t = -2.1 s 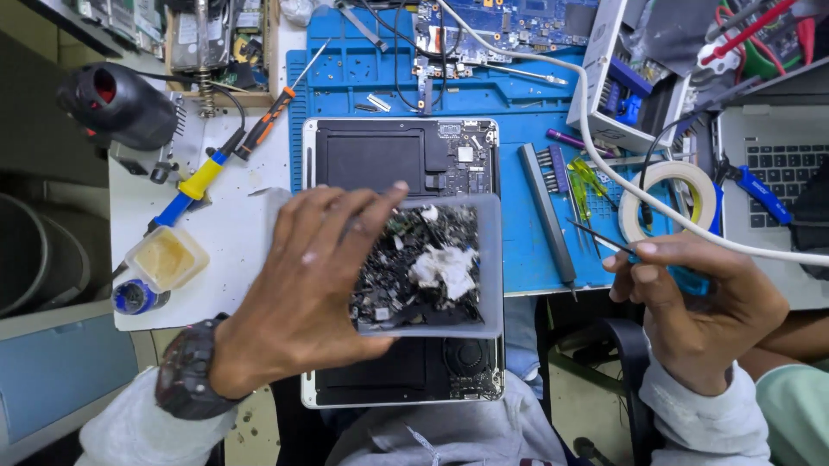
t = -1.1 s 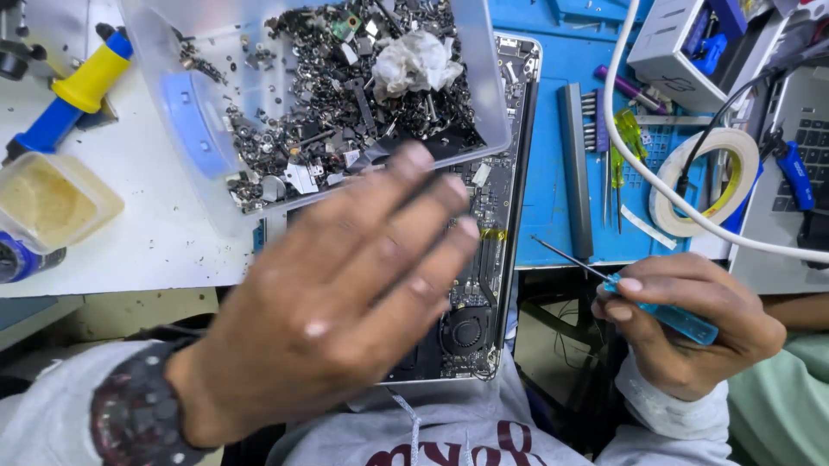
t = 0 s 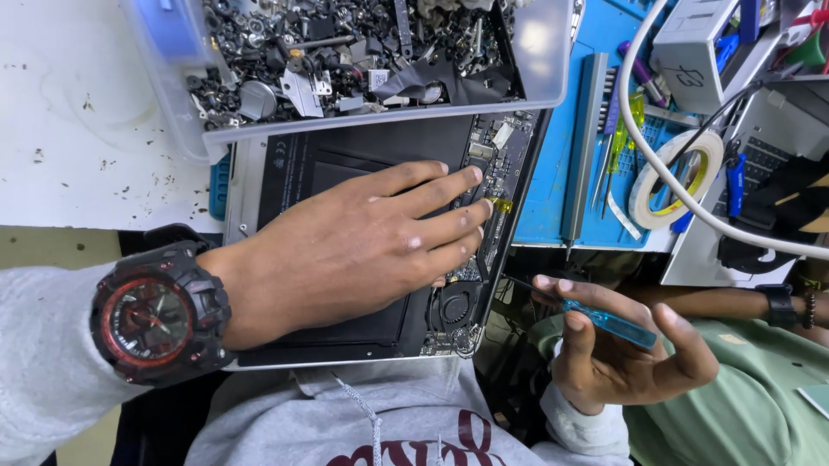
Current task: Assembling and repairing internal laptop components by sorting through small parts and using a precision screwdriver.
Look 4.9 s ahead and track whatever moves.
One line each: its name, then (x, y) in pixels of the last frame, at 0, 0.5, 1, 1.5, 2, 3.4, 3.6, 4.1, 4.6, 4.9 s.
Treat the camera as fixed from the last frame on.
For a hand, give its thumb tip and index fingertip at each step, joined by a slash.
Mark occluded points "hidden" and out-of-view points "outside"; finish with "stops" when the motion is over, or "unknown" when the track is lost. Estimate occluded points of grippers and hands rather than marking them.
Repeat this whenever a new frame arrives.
small screwdriver with translucent blue handle: (576, 308) (558, 305) (552, 303) (542, 306) (539, 307) (534, 296) (532, 297) (526, 296) stops
left hand: (440, 263)/(473, 238) (438, 264)/(471, 237) (435, 271)/(472, 237) (434, 273)/(471, 235) (435, 273)/(470, 237) (474, 251)/(473, 266) (473, 256)/(469, 267) (471, 248)/(469, 266) (466, 244)/(466, 262) (461, 249)/(465, 261)
right hand: (580, 311)/(651, 313) (556, 305)/(614, 318) (549, 303)/(608, 317) (547, 311)/(591, 316) (533, 311)/(587, 323) (531, 301)/(591, 302) (528, 299)/(590, 307) (526, 301)/(586, 308) (566, 329)/(595, 304) (540, 318)/(578, 316)

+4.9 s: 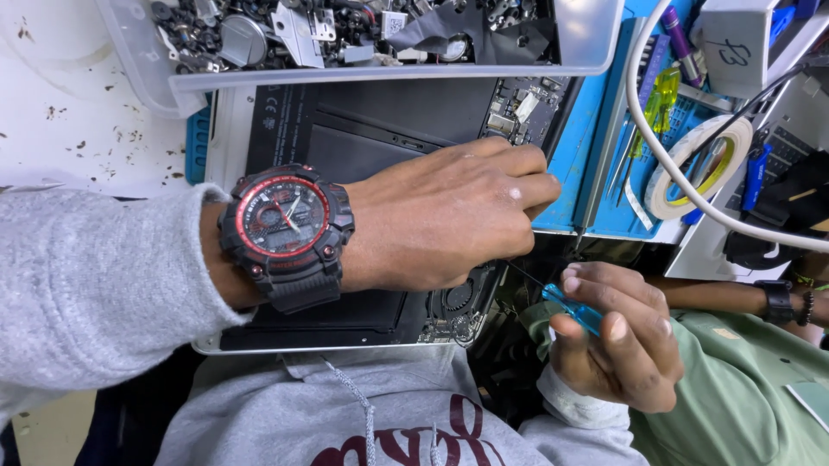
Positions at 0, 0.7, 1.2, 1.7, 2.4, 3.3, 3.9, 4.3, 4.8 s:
small screwdriver with translucent blue handle: (553, 295) (556, 295) (555, 300) (555, 300) (561, 307) (581, 322) (561, 311) (566, 319) (563, 320)
left hand: (479, 238)/(484, 251) (485, 231)/(511, 241) (492, 233)/(509, 240) (491, 234)/(508, 243) (542, 282)/(553, 299) (560, 302)/(574, 340) (547, 341)/(550, 306) (551, 314)/(535, 309) (531, 289)/(527, 307)
right hand: (567, 319)/(616, 324) (560, 308)/(624, 315) (555, 312)/(610, 322) (553, 320)/(619, 325) (560, 327)/(600, 311) (612, 334)/(609, 328) (578, 346)/(610, 316) (603, 370)/(615, 347) (583, 331)/(602, 344)

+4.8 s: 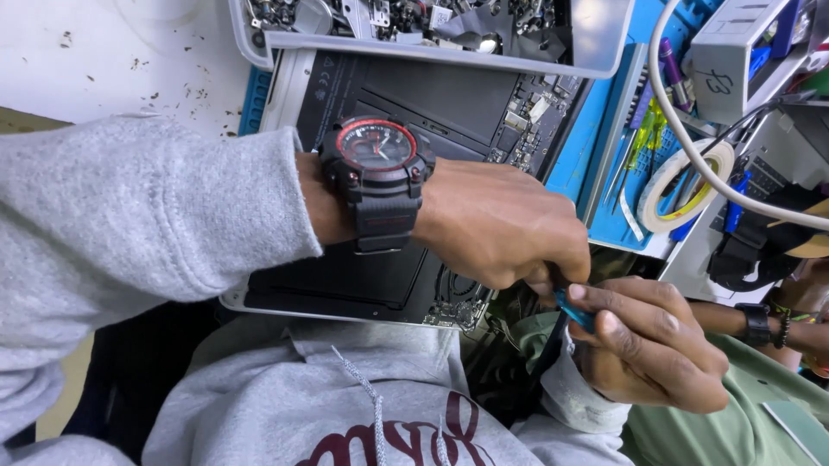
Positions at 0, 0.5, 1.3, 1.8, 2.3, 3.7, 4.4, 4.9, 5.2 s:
left hand: (535, 272)/(531, 288) (542, 288)/(536, 280) (531, 270)/(552, 280) (553, 287)/(540, 280) (520, 271)/(532, 299) (537, 279)/(530, 290) (554, 306)/(548, 279) (539, 260)/(535, 272) (551, 282)/(539, 285)
right hand: (582, 308)/(599, 316) (564, 318)/(614, 324) (581, 317)/(611, 316) (556, 337)/(620, 325) (585, 321)/(587, 327) (598, 328)/(597, 322) (568, 325)/(602, 306) (568, 330)/(624, 315) (586, 354)/(626, 309)

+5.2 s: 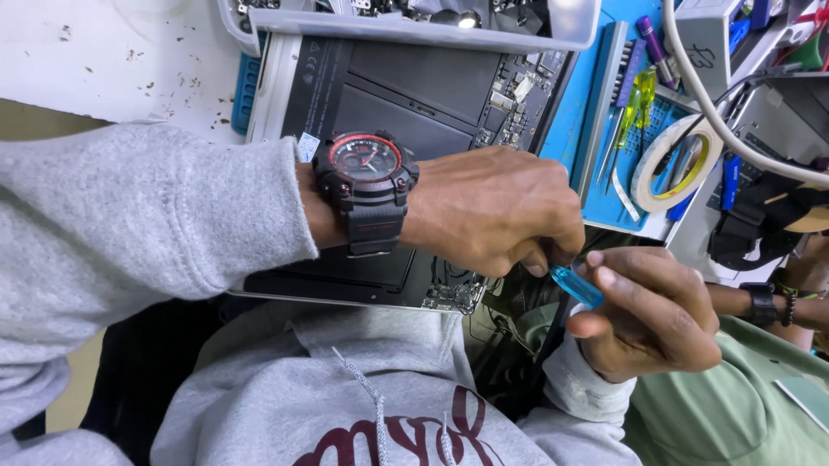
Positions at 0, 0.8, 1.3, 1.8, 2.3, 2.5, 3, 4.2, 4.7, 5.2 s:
small screwdriver with translucent blue handle: (560, 274) (563, 272) (564, 271) (571, 256) (548, 250) (542, 267) (525, 284) (597, 263) (613, 259) (613, 256)
left hand: (541, 259)/(529, 263) (521, 225)/(514, 249) (535, 233)/(519, 252) (529, 213)/(555, 198) (538, 196)/(533, 172) (514, 216)/(491, 195) (498, 263)/(494, 237) (505, 246)/(520, 222) (526, 217)/(538, 184) (489, 246)/(509, 190)
right hand: (576, 323)/(612, 278) (578, 278)/(577, 291) (575, 292)/(574, 274) (644, 330)/(648, 287) (556, 278)/(549, 270) (551, 286)/(529, 258) (535, 320)/(527, 281) (585, 278)/(619, 250) (609, 266)/(628, 240) (600, 263)/(617, 235)

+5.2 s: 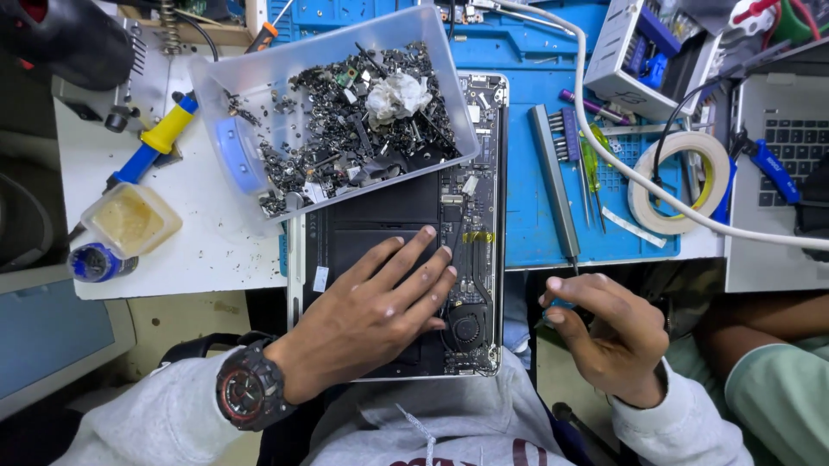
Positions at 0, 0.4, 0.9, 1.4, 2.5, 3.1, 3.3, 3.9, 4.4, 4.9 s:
small screwdriver with translucent blue handle: (560, 304) (563, 311) (553, 308) (553, 309) (529, 235) (510, 223) (506, 223) hidden hidden (479, 225)
left hand: (446, 319)/(450, 272) (443, 324)/(448, 274) (441, 330)/(445, 278) (440, 331)/(444, 278) (456, 281)/(471, 249) (438, 261)/(457, 233) stops
right hand: (550, 313)/(556, 285) (556, 315)/(562, 287) (550, 311)/(555, 282) (547, 312)/(553, 283) (535, 242)/(537, 228) (519, 231)/(522, 224) (513, 232)/(523, 226) (496, 237)/(479, 232) (509, 214)/(501, 222) (489, 226)/(488, 221)

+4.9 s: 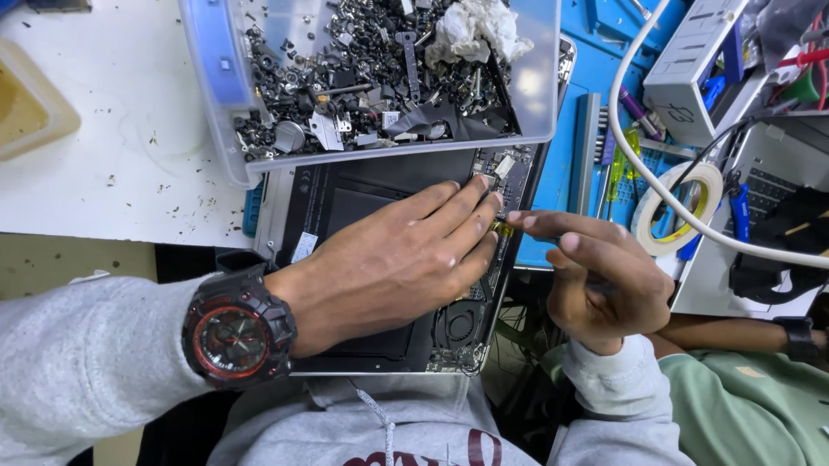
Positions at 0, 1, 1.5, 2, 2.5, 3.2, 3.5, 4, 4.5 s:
small screwdriver with translucent blue handle: (557, 242) (578, 265) (588, 278) hidden hidden (551, 108) (553, 117) (548, 132) (551, 132)
left hand: (468, 266)/(492, 232) (462, 267)/(491, 234) (461, 264)/(494, 238) (475, 257)/(508, 241) (405, 43)/(453, 0) outside outside outside outside
right hand: (569, 246)/(574, 243) (518, 255)/(556, 243) (580, 287)/(632, 278) (580, 268)/(626, 254) (592, 148)/(584, 111) (537, 155)/(525, 82) (546, 157)/(515, 90) (541, 175)/(510, 108) (539, 181)/(512, 111)

